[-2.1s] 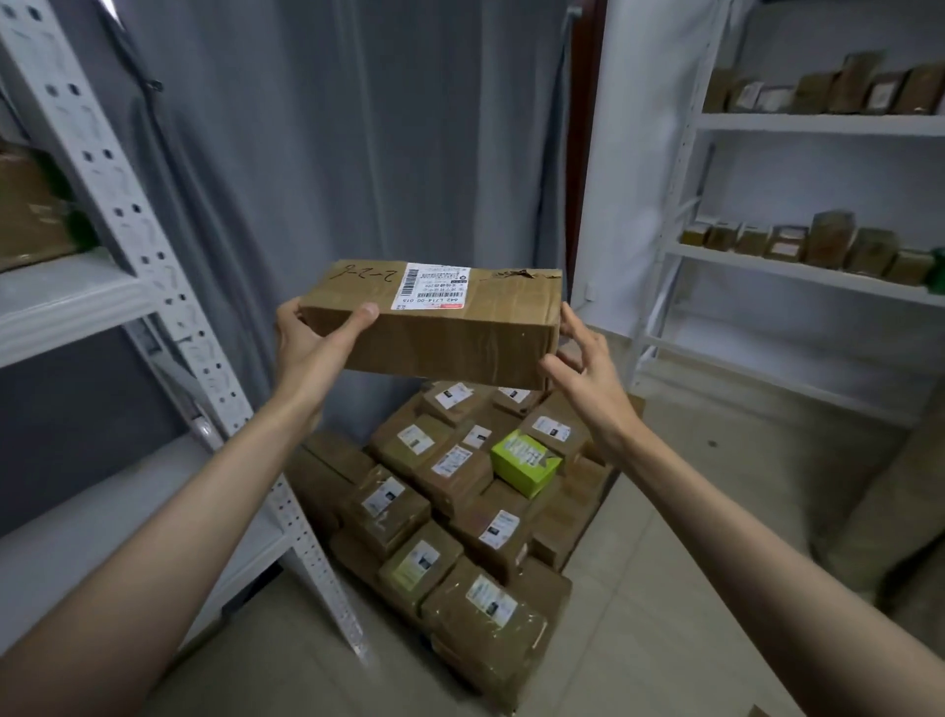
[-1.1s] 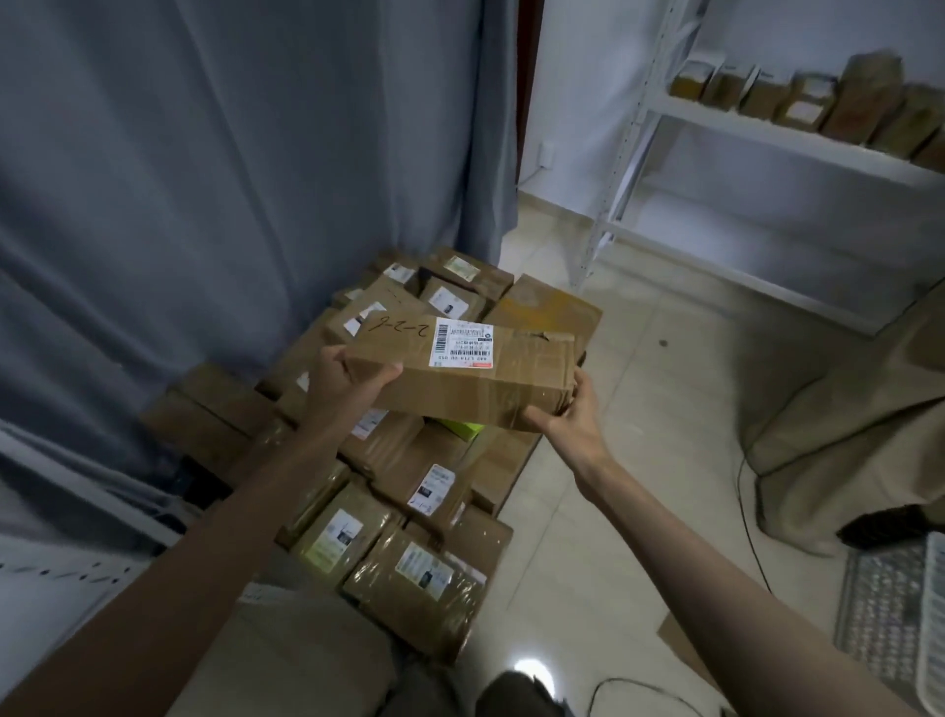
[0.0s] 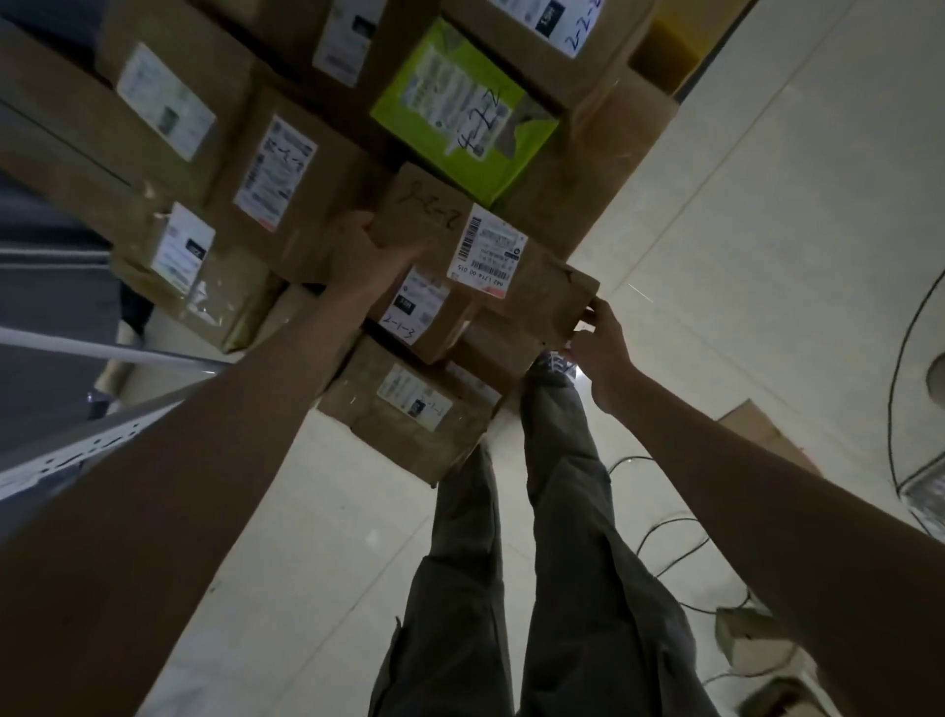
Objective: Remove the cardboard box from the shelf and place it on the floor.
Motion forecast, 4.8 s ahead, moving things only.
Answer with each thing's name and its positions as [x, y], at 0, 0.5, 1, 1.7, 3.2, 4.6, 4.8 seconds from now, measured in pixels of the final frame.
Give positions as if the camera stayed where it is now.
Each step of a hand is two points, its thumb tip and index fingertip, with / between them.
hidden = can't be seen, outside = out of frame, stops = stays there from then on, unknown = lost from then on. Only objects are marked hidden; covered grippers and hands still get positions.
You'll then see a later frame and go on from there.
long narrow cardboard box marked 2-2-6: [484, 259] [471, 240] [470, 254] stops
left hand: [427, 242]/[384, 223] [428, 239]/[369, 204] [418, 280]/[383, 251] [140, 542]/[118, 464] unknown
right hand: [571, 331]/[580, 300] [546, 315]/[560, 281] [520, 318]/[531, 305] [375, 537]/[362, 481] unknown

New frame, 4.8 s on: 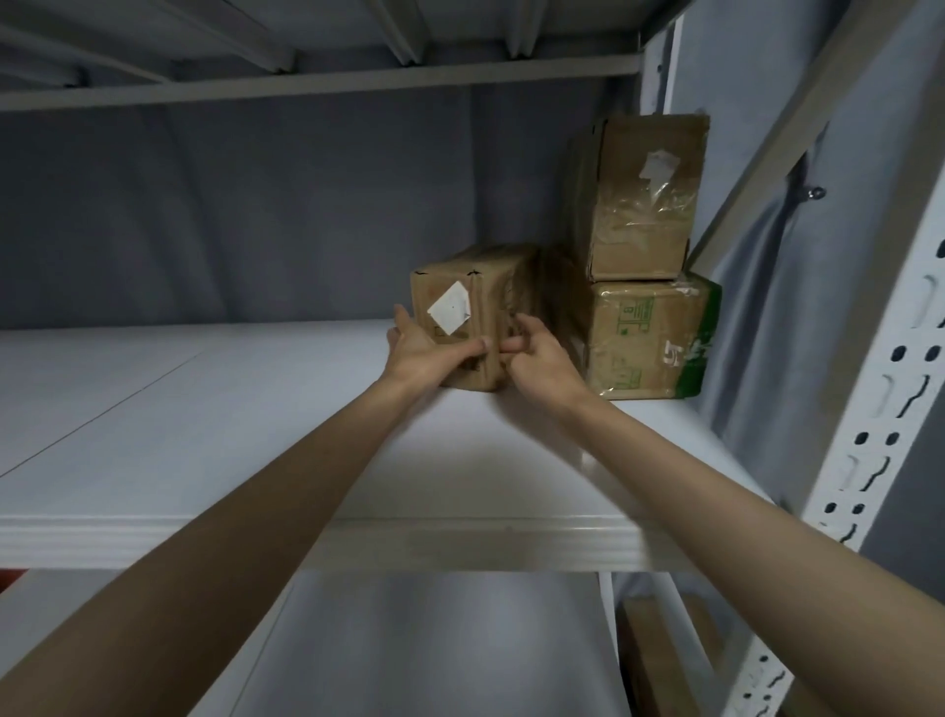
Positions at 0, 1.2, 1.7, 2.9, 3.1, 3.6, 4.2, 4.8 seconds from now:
small cardboard box with diamond sticker: [472, 316] outside hidden outside outside outside outside outside
left hand: [489, 340]/[397, 305] outside unknown
right hand: [507, 361]/[518, 320] outside unknown

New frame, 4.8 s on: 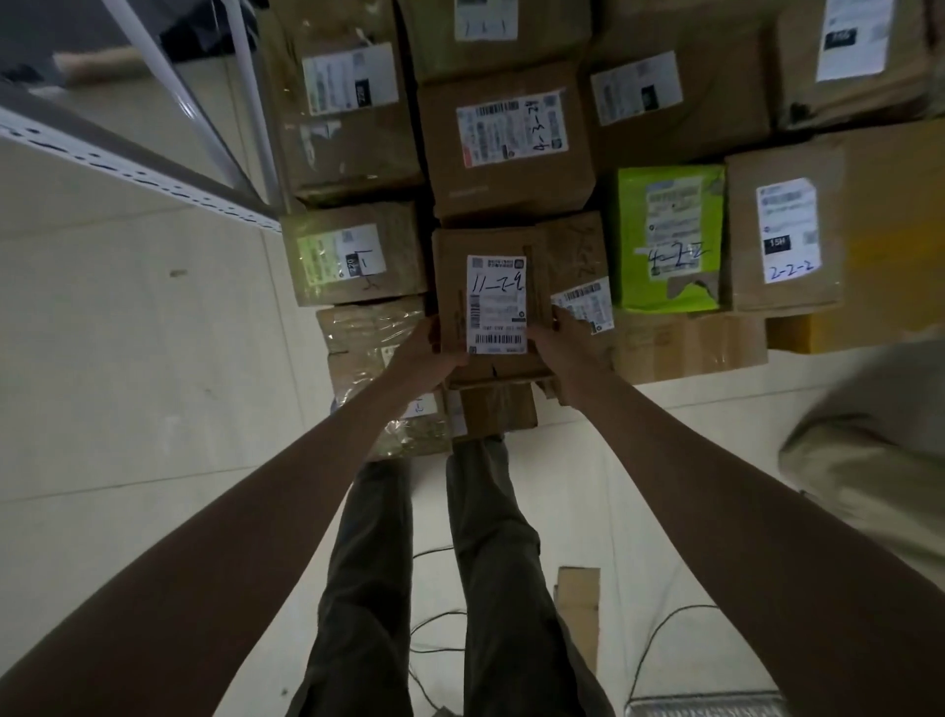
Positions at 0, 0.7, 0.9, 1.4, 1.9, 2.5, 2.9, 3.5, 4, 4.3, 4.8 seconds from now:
left hand: [470, 359]/[456, 323] [428, 367]/[401, 298] [354, 379]/[356, 312] outside unknown
right hand: [519, 324]/[533, 310] [527, 339]/[536, 298] [494, 358]/[513, 307] unknown

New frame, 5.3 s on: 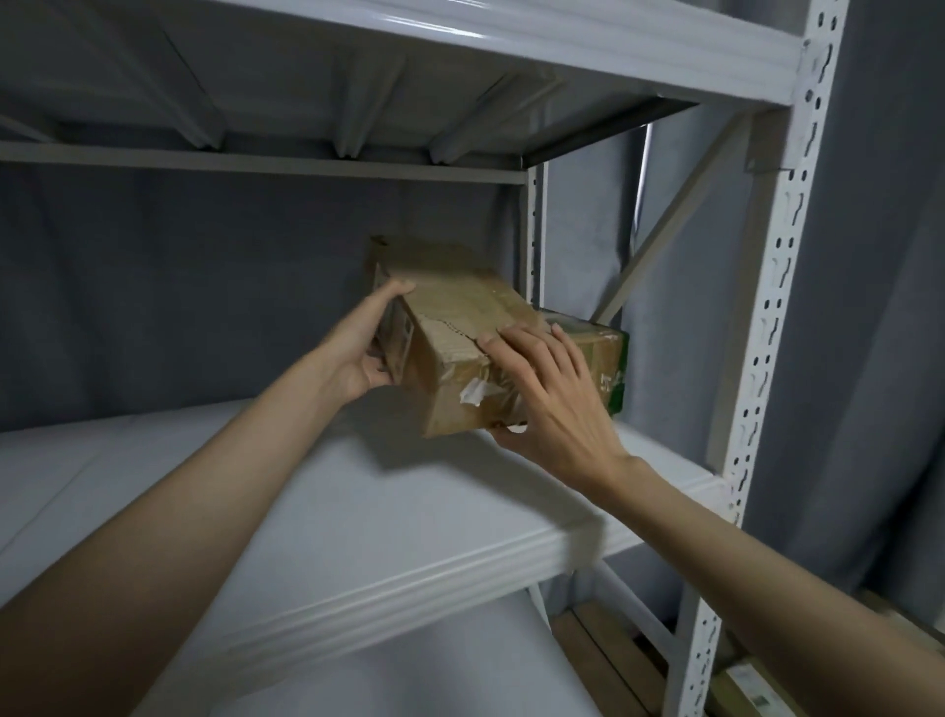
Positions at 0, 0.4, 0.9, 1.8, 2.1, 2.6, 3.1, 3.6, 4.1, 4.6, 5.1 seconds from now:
taped cardboard box with torn sticker: [455, 334] [508, 378] [704, 434] outside outside outside outside outside outside outside outside
left hand: [421, 285]/[414, 314] [455, 316]/[464, 343] [630, 357]/[619, 396] outside outside outside outside outside outside outside outside
right hand: [486, 421]/[487, 333] [584, 431]/[604, 363] [867, 488]/[804, 444] outside outside outside outside outside outside outside outside

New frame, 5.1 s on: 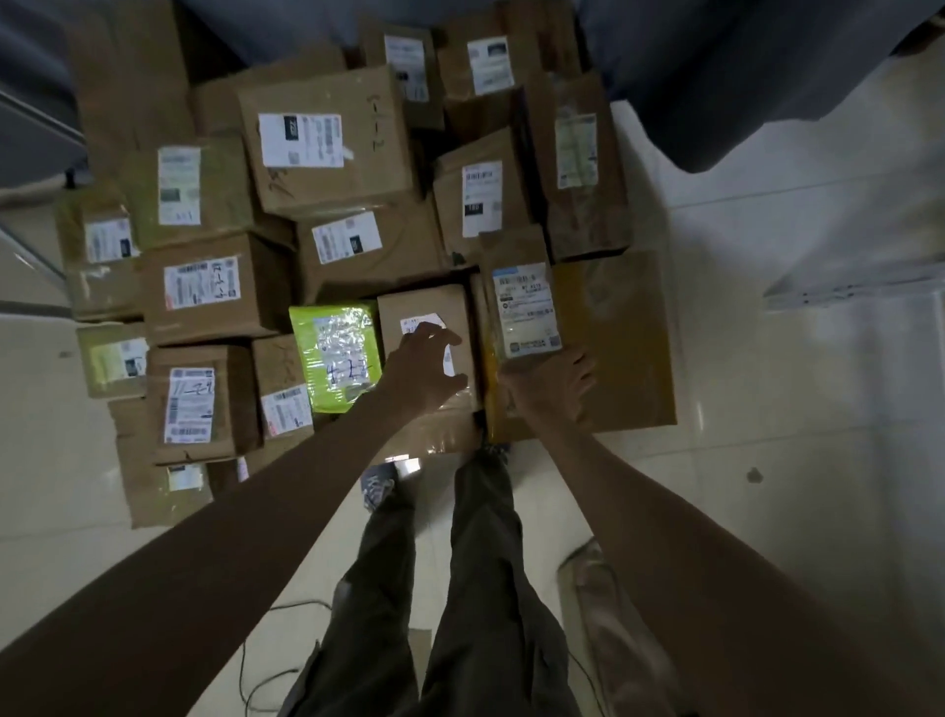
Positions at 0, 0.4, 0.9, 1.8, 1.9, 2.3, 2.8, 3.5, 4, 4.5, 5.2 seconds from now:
left hand: [463, 379]/[458, 342] [473, 384]/[465, 353] [471, 396]/[462, 365] [174, 422]/[153, 351] [6, 474]/outside outside unknown
right hand: [497, 372]/[571, 348] [505, 381]/[559, 359] [541, 358]/[556, 352] [218, 378]/[206, 329] [40, 421]/[23, 367] outside unknown

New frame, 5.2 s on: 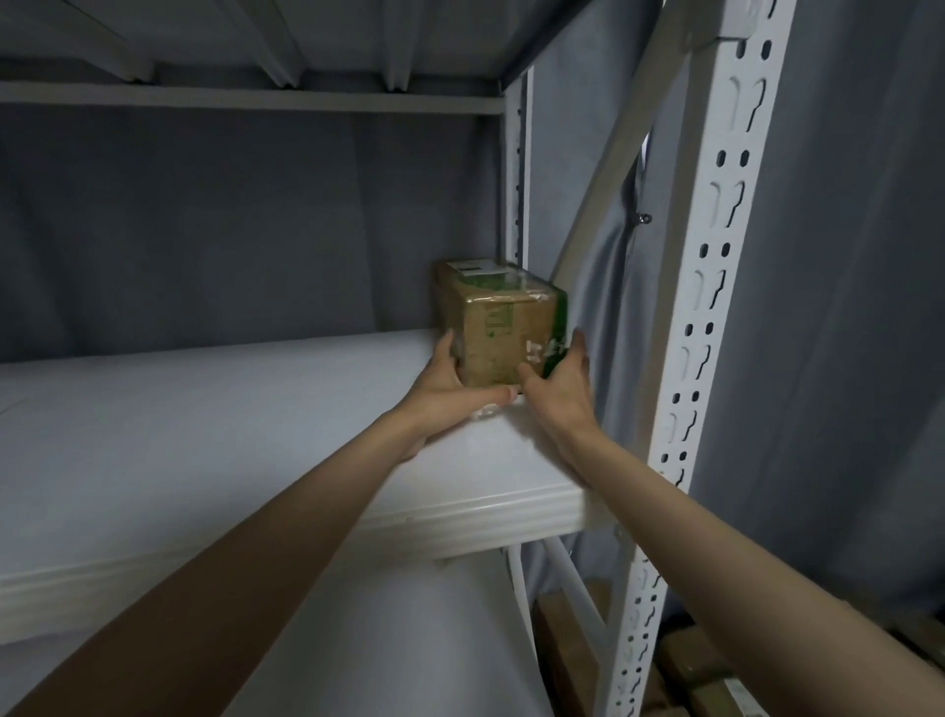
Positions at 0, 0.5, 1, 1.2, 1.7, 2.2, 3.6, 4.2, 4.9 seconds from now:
cardboard box with green tree print: [499, 322] [429, 324] [400, 353] [414, 380] [564, 512] outside outside outside outside
left hand: [514, 396]/[463, 332] [455, 343]/[335, 288] [428, 389]/[321, 312] [385, 389]/[332, 340] outside/[588, 558] unknown
right hand: [519, 363]/[573, 326] [484, 400]/[474, 333] [437, 377]/[455, 333] [409, 439]/[483, 350] outside/[891, 500] unknown

